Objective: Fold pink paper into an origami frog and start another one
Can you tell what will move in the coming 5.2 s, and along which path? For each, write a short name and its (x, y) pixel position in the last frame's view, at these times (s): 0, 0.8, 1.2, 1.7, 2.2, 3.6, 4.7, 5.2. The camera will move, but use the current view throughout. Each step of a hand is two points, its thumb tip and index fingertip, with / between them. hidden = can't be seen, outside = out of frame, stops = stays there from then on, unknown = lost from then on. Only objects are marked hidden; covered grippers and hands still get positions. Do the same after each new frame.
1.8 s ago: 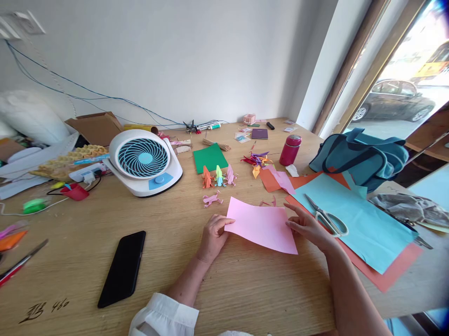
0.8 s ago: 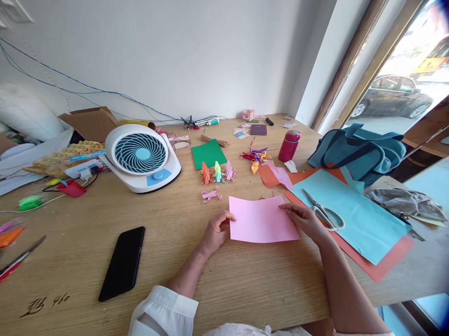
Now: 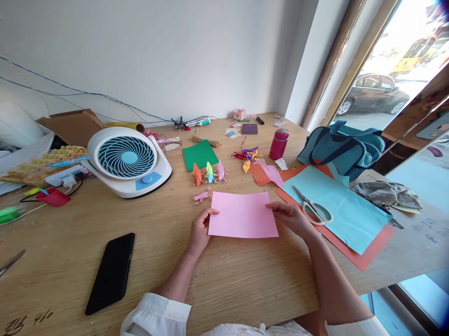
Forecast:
pink paper sheet: (242, 216) (232, 232) (228, 230) (228, 226) (235, 231) (229, 240) (227, 244) (220, 244)
left hand: (217, 222)/(219, 215) (203, 248)/(218, 232) (229, 260)/(233, 239) (235, 236)/(235, 242) (238, 224)/(237, 229) (249, 232)/(245, 232) (241, 228)/(237, 233) (240, 261)/(248, 255)
right hand: (271, 212)/(265, 206) (263, 228)/(255, 229) (257, 231)/(250, 233) (257, 231)/(253, 230) (257, 225)/(257, 226) (257, 226)/(254, 227) (256, 222)/(256, 221) (244, 241)/(248, 244)

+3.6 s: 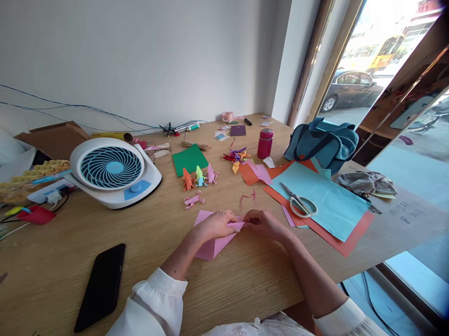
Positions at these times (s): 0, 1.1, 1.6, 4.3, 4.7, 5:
pink paper sheet: (220, 241) (217, 245) (211, 246) (201, 269) (204, 253) (212, 265)
left hand: (239, 231)/(235, 232) (230, 228)/(227, 233) (229, 260)/(237, 254) unknown
right hand: (246, 225)/(244, 226) (244, 221)/(245, 220) (234, 241)/(239, 244) (230, 249)/(234, 251) (232, 241)/(236, 243) (231, 244)/(236, 245)

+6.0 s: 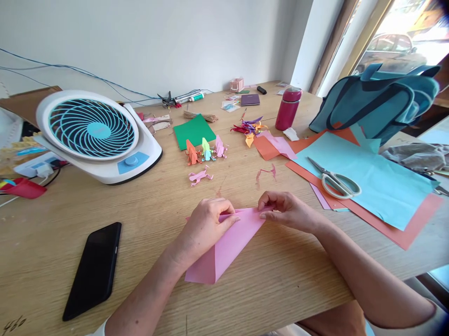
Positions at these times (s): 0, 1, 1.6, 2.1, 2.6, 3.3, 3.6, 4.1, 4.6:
pink paper sheet: (225, 245) (235, 241) (241, 238) (241, 238) (243, 238) (245, 238) (245, 238) (242, 236) (234, 235)
left hand: (237, 216)/(234, 222) (232, 212)/(230, 225) (235, 215)/(233, 230) (234, 215)/(233, 229) (234, 216)/(233, 232) (236, 218)/(236, 236) (235, 218)/(234, 235) (230, 217)/(231, 233) (225, 213)/(224, 221)
right hand: (259, 216)/(261, 214) (263, 206)/(262, 209) (269, 197)/(265, 202) (268, 195)/(267, 201) (269, 194)/(268, 198) (270, 192)/(270, 198) (271, 192)/(270, 199) (271, 191)/(272, 199) (274, 187)/(276, 194)

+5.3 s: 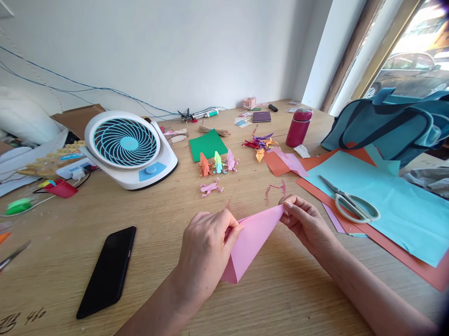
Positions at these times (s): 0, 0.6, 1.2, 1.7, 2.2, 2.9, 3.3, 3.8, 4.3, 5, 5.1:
pink paper sheet: (243, 246) (242, 248) (239, 246) (223, 252) (225, 263) (230, 261) (243, 252) (218, 261) stops
left hand: (236, 224)/(233, 235) (240, 225)/(244, 215) (236, 223)/(237, 229) (220, 226)/(221, 234) (228, 232)/(228, 239) (231, 231)/(239, 234) (243, 246)/(245, 252) (270, 278)/(261, 240) stops
right hand: (285, 202)/(288, 212) (286, 203)/(289, 212) (284, 205)/(286, 212) (270, 228)/(272, 234) (277, 238)/(281, 244) (277, 238)/(273, 239) (278, 242)/(275, 254) (277, 259)/(268, 250) (280, 258)/(268, 251) (287, 256)/(274, 244) (288, 256)/(275, 243)

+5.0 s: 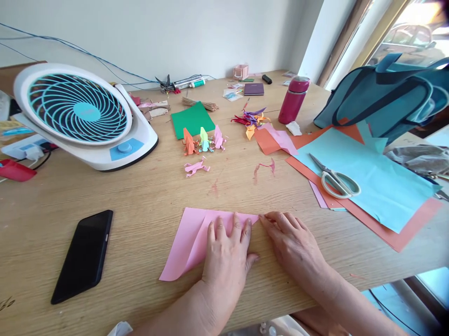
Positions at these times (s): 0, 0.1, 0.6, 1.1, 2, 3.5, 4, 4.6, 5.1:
pink paper sheet: (205, 239) (205, 239) (203, 239) (203, 239) (203, 239) (219, 239) (218, 239) (221, 237) (222, 237)
left hand: (255, 254)/(248, 221) (255, 254)/(248, 221) (255, 254)/(248, 219) (257, 255)/(248, 220) (256, 255)/(246, 220) (219, 229)/(223, 237) stops
right hand: (271, 232)/(260, 222) (272, 231)/(261, 220) (264, 238)/(249, 224) (265, 237)/(251, 225) (260, 239)/(248, 230) (250, 223)/(250, 230) (246, 224)/(247, 225) (257, 225)/(247, 226) (254, 220)/(246, 213)

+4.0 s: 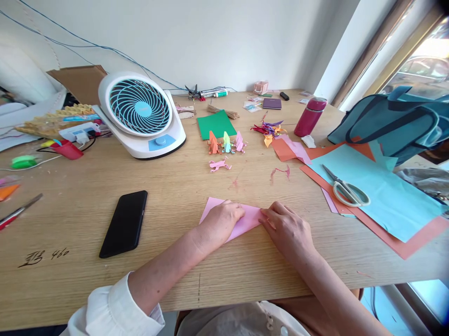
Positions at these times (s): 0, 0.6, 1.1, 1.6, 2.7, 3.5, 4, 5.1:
pink paper sheet: (237, 226) (239, 225) (240, 225) (243, 224) (219, 214) (220, 215) (218, 214) (221, 218)
left hand: (239, 220)/(241, 225) (238, 218)/(240, 225) (239, 219)/(241, 224) (238, 219)/(241, 225) (246, 239)/(245, 220) (249, 239)/(260, 224) (245, 244)/(253, 227) (244, 260)/(246, 232)
right hand: (264, 216)/(263, 218) (272, 218)/(263, 219) (270, 213)/(263, 207) (267, 220)/(262, 209) (261, 219)/(237, 210) stops

